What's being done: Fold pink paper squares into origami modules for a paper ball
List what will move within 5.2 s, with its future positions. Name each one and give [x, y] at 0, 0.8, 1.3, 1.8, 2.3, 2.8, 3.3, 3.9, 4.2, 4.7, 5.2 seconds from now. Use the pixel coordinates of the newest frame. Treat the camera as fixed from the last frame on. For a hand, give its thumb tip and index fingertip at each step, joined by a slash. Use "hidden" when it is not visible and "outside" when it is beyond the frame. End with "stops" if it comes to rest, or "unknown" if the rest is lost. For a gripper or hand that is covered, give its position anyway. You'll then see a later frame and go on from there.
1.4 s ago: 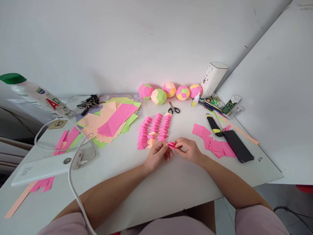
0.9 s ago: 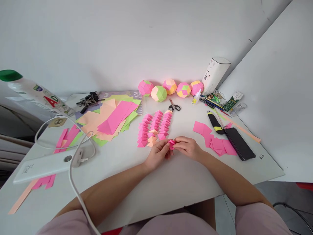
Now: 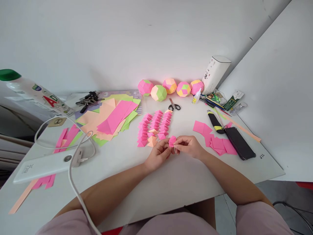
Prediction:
folded pink origami module: [172, 141] [173, 143] [173, 144] [172, 143] [171, 146] [171, 142] [171, 142] [172, 144] [172, 143] [172, 144] [173, 149]
left hand: [173, 147]/[175, 141] [174, 147]/[176, 142] [173, 149]/[175, 144] [174, 147]/[174, 145] [172, 145]/[169, 149] [172, 144]/[173, 144] [173, 148]/[175, 140] [174, 148]/[175, 141] [170, 145]/[173, 140] [170, 142]/[169, 144] [175, 146]/[170, 150]
right hand: [175, 146]/[174, 146] [174, 147]/[175, 148] [177, 149]/[177, 150] [175, 145]/[176, 143] [176, 147]/[171, 149] [174, 148]/[172, 149] [174, 147]/[175, 147] [175, 148]/[175, 138] [178, 145]/[173, 140] [175, 144]/[172, 146] [173, 146]/[174, 149]

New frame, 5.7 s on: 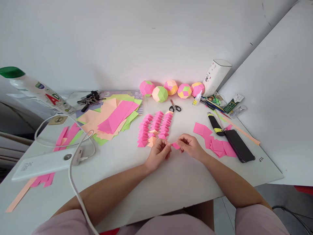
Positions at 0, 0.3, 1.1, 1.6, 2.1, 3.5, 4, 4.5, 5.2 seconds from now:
folded pink origami module: [176, 146] [173, 145] [171, 143] [163, 141] stops
pink paper square: [199, 129] [199, 129] [199, 129] [199, 129] hidden [195, 126] [170, 144] [171, 149] [172, 147]
left hand: [171, 143]/[168, 147] [170, 142]/[170, 144] [181, 177]/[183, 174] [182, 173]/[184, 172] [183, 173]/[184, 172] [180, 159]/[184, 155] [172, 140]/[177, 148] [174, 144]/[176, 151] [173, 142]/[169, 151]
right hand: [176, 142]/[179, 145] [175, 144]/[175, 147] [175, 143]/[177, 144] [169, 140]/[167, 141] [189, 130]/[188, 126] [198, 128]/[194, 124] [179, 147]/[173, 147] [178, 148]/[176, 150] [184, 146]/[177, 140]

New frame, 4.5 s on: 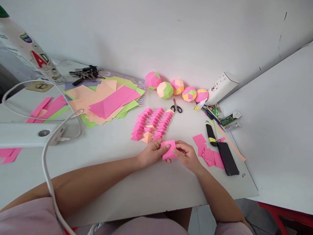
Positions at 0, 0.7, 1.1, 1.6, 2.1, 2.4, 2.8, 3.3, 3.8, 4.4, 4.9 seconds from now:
left hand: [171, 145]/[170, 153] [171, 144]/[164, 151] [171, 146]/[168, 153] [173, 153]/[169, 155] [173, 153]/[168, 155] [173, 153]/[168, 155] [173, 152]/[167, 155] [173, 152]/[167, 155] [173, 154]/[170, 159] [172, 155]/[168, 158] [172, 153]/[169, 156]
right hand: [174, 150]/[171, 152] [180, 149]/[175, 142] [175, 150]/[174, 151] [174, 148]/[175, 149] [175, 149]/[175, 148] [175, 148]/[175, 146] [175, 147]/[175, 144] [175, 147]/[176, 151] [175, 148]/[175, 152] [174, 155]/[172, 155] [173, 152]/[172, 151]

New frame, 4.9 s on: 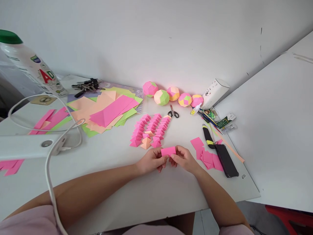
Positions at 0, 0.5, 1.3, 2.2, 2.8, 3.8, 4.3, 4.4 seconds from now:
left hand: [170, 157]/[167, 160] [169, 155]/[164, 158] [168, 151]/[168, 152] [170, 154]/[169, 151] [169, 151]/[168, 155] stops

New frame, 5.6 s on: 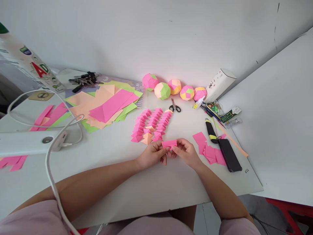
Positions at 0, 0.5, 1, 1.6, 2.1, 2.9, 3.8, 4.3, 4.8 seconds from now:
left hand: [171, 147]/[169, 153] [172, 150]/[170, 159] [171, 150]/[169, 161] [171, 153]/[166, 164] [171, 153]/[164, 165] [172, 154]/[165, 162] [169, 144]/[163, 146] [171, 147]/[171, 142] [170, 149]/[166, 152]
right hand: [173, 147]/[172, 144] [172, 148]/[174, 153] [173, 148]/[175, 154] [171, 150]/[172, 155] [176, 154]/[177, 156] [175, 151]/[177, 152] [177, 147]/[175, 144] [177, 148]/[174, 146] [175, 148]/[177, 149]

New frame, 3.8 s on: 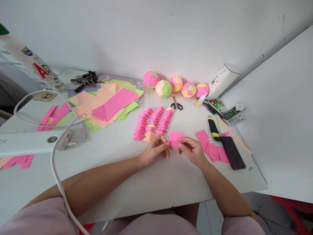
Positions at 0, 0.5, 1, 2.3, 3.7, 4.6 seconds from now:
pink paper square: [176, 139] [175, 141] [175, 147] [173, 144] stops
left hand: [171, 143]/[165, 144] [173, 146]/[173, 140] [173, 147]/[169, 150] [172, 140]/[170, 149] [175, 149]/[173, 152] [175, 149]/[172, 152]
right hand: [179, 145]/[177, 142] [179, 146]/[177, 144] [177, 147]/[179, 147] [175, 151]/[172, 151] [175, 147]/[177, 150] [175, 147]/[176, 149]

